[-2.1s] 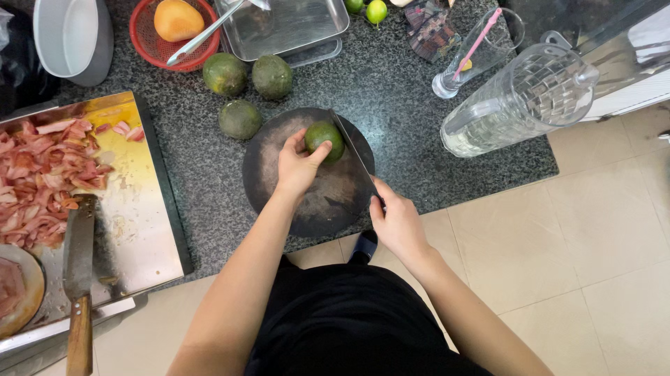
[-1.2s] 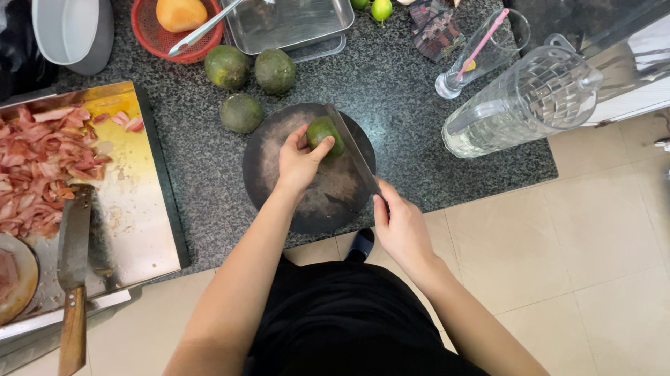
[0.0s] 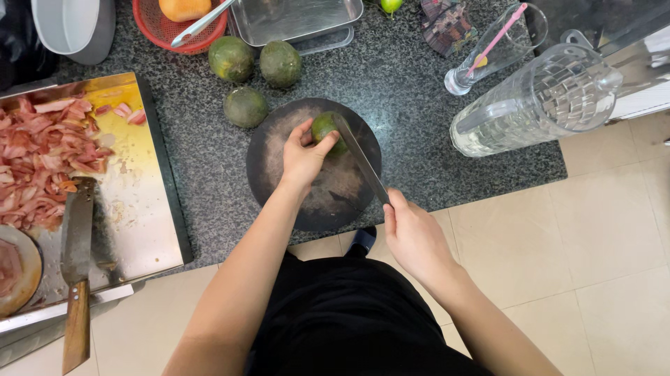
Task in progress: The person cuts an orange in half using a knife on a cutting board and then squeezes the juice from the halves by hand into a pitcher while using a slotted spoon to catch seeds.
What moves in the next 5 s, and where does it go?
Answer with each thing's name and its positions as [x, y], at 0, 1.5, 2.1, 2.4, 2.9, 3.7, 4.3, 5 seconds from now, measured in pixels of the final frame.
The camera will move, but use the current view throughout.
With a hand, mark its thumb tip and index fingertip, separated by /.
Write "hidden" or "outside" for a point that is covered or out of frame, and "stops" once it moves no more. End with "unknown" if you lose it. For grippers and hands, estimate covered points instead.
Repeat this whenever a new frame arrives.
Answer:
green-skinned orange, larger half: [330, 134] [332, 135] [338, 138] [342, 137] [344, 134] [354, 133] stops
green-skinned orange, smaller half: hidden hidden [329, 142] [333, 142] [334, 139] [346, 138] [338, 145] [308, 144]
kitchen knife with wooden handle: [372, 178] [340, 133] [343, 138] [347, 142] [372, 185] [407, 126] [404, 104] [404, 104]
left hand: [334, 133]/[311, 119] [333, 141]/[315, 119] [349, 154]/[327, 110] [356, 153]/[341, 114] [358, 148]/[342, 113] [366, 153]/[356, 112] [348, 167]/[325, 127] [296, 146]/[312, 148]
right hand: [387, 208]/[386, 193] [353, 176]/[359, 170] [348, 179]/[355, 171] [349, 179]/[354, 171] [378, 224]/[382, 216] [396, 163]/[397, 139] [357, 161]/[362, 111] [344, 161]/[362, 108]

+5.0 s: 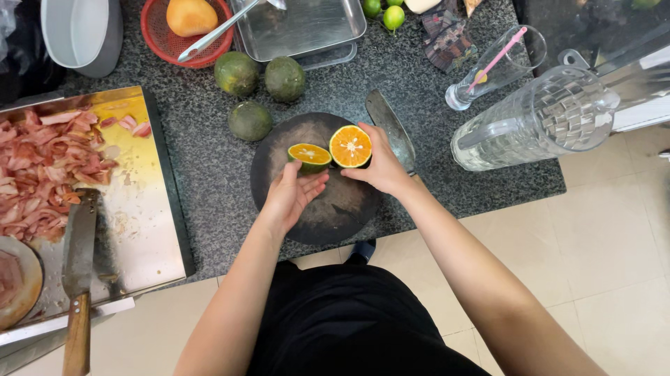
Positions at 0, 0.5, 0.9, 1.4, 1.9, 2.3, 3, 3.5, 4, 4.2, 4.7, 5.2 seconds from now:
green-skinned orange, larger half: [351, 146] [369, 146] [407, 167] [526, 191] [568, 203] [596, 176] [462, 128] [391, 98] [381, 82] [382, 85] [393, 96] [480, 109]
green-skinned orange, smaller half: [309, 158] [302, 171] stops
metal slotted spoon: [230, 22] [230, 22] [230, 22] [230, 22] [230, 22] [230, 22] [247, 21] [250, 8] [257, 19] stops
left hand: [297, 160]/[312, 161] [306, 174]/[285, 167] [371, 158]/[384, 143] [476, 208]/[479, 180] [475, 203]/[477, 185] [334, 107]/[335, 98] [216, 61]/[213, 48] [237, 35]/[233, 36] outside outside outside [298, 13]/[307, 12]
right hand: [344, 174]/[361, 123] [357, 172]/[384, 125] [401, 201]/[426, 146] [564, 201]/[513, 173] [609, 190]/[557, 181] [638, 157]/[583, 146] [494, 103]/[450, 102] [416, 72]/[377, 76] [401, 56]/[367, 60] [402, 58]/[369, 62] [415, 75]/[382, 75] [520, 85]/[475, 75]

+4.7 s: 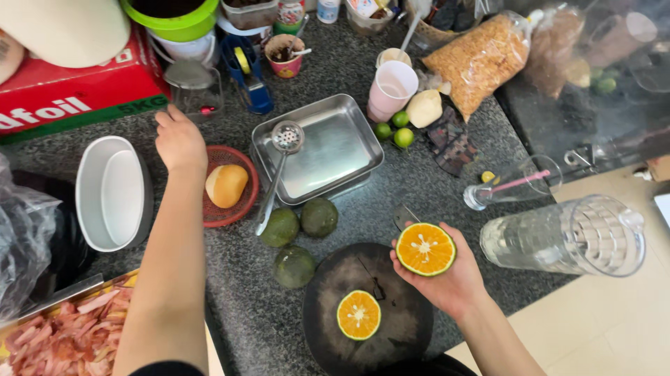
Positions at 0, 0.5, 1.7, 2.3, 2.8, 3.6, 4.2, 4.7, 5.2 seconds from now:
green-skinned orange, larger half: [425, 249] [523, 268] [630, 227] [629, 228] [625, 227] [628, 213] [643, 221] stops
small wire mesh strainer: [188, 76] [412, 190] [640, 263] [633, 260] [634, 261] [632, 257] [647, 253] [638, 254] [629, 245]
left hand: [182, 121]/[167, 104] [339, 226]/[341, 213] [588, 258]/[584, 248] [579, 258]/[577, 247] [583, 259]/[579, 247] [590, 263]/[580, 246] [606, 281]/[594, 253] [586, 278]/[572, 252] [581, 276]/[567, 251]
right hand: [442, 227]/[408, 226] [555, 243]/[508, 234] outside/[616, 204] [669, 206]/[613, 214] [662, 204]/[609, 216] [664, 190]/[626, 196] outside/[648, 199] stops

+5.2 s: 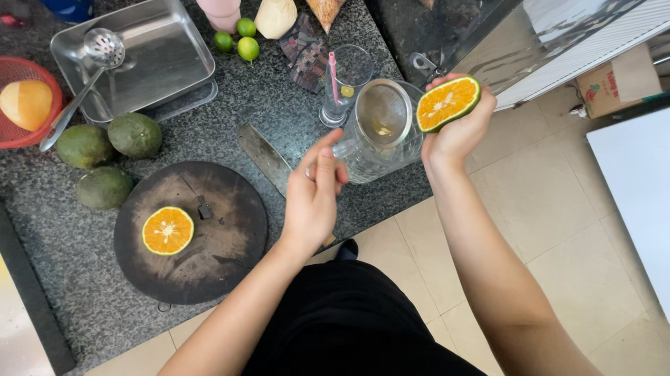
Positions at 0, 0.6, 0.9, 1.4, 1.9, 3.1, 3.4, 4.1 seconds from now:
small wire mesh strainer: [383, 114] [382, 114] [393, 128] [392, 131] [385, 124] [387, 119] [396, 134] [394, 131]
left hand: [330, 150]/[341, 133] [333, 156]/[342, 137] [339, 158]/[347, 139] [345, 161]/[353, 143] [339, 165]/[348, 147] [347, 164]/[355, 146] [345, 164]/[354, 148] [338, 153]/[349, 140]
right hand: [486, 86]/[456, 78] [486, 88]/[453, 80] [485, 89]/[454, 80] [486, 92]/[455, 83] [484, 92]/[454, 83] [487, 95]/[456, 86] [488, 94]/[456, 84] [491, 99]/[461, 89]

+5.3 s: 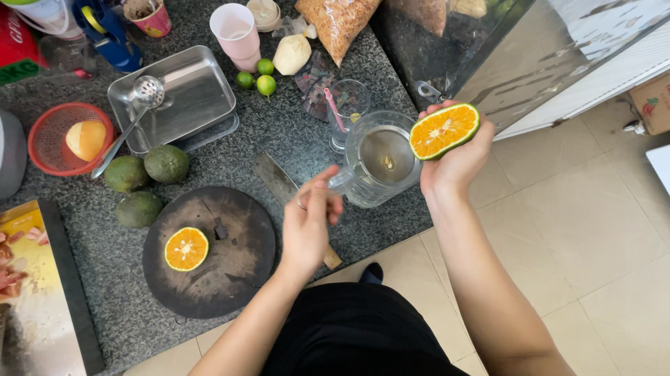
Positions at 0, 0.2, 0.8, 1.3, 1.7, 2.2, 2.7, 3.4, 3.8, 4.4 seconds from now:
green-skinned orange, larger half: [445, 131] [441, 131] [430, 140] [405, 159] [376, 161] [361, 157] [382, 152] [405, 157] [378, 151] [354, 150]
small wire mesh strainer: [385, 156] [388, 156] [373, 129] [365, 132] [347, 139] [339, 130] [344, 118] stops
small clear square plastic container: [66, 59] [66, 59] [66, 59] [66, 59] [66, 59] [66, 59] [66, 59] [90, 58] [72, 67] [254, 126]
small shiny red ball: [81, 73] [81, 73] [81, 73] [81, 73] [81, 73] [81, 73] [81, 73] [112, 76] [107, 64] [279, 125]
left hand: [323, 184]/[338, 170] [323, 185]/[337, 171] [299, 142]/[317, 144] [312, 141]/[321, 150] [317, 152]/[318, 156] [306, 190]/[312, 159] [153, 98]/[159, 92] [112, 81]/[114, 85] [114, 109]/[113, 108] [277, 156]/[273, 147]
right hand: [481, 114]/[452, 106] [479, 115]/[449, 106] [450, 124]/[430, 115] [423, 145]/[403, 130] [397, 141]/[373, 135] [383, 136]/[358, 134] [405, 141]/[388, 131] [427, 143]/[413, 135] [399, 136]/[384, 129] [380, 139]/[364, 129]

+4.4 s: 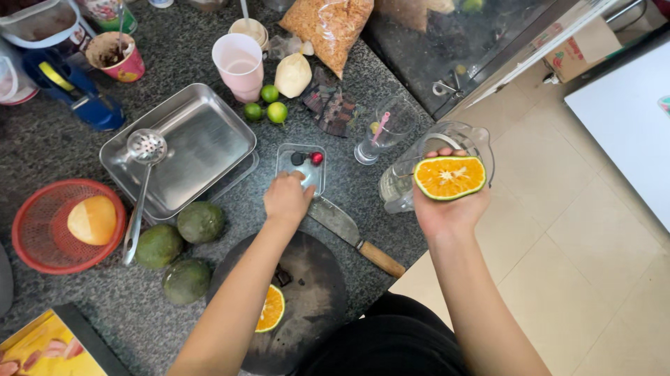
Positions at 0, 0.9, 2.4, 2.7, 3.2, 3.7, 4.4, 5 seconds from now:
green-skinned orange, larger half: [450, 178] [449, 177] [465, 197] [504, 196] [501, 195] [497, 192] [498, 190] [491, 172]
small wire mesh strainer: [440, 148] [440, 148] [441, 146] [356, 142] [330, 165] [328, 160] [339, 161] [335, 170]
small clear square plastic container: [300, 169] [333, 168] stops
small shiny red ball: [316, 159] hidden [270, 224] stops
left hand: [309, 189]/[301, 180] [312, 159]/[311, 152] [376, 188]/[390, 186] [300, 210]/[315, 201] [298, 215]/[302, 194] [298, 208]/[306, 199] [324, 205]/[316, 187] [282, 203]/[280, 194]
right hand: [475, 163]/[461, 157] [471, 160]/[458, 154] [489, 181]/[477, 177] [525, 181]/[516, 175] [521, 182]/[514, 175] [517, 178]/[510, 171] [518, 175]/[510, 170] [517, 160]/[498, 150]

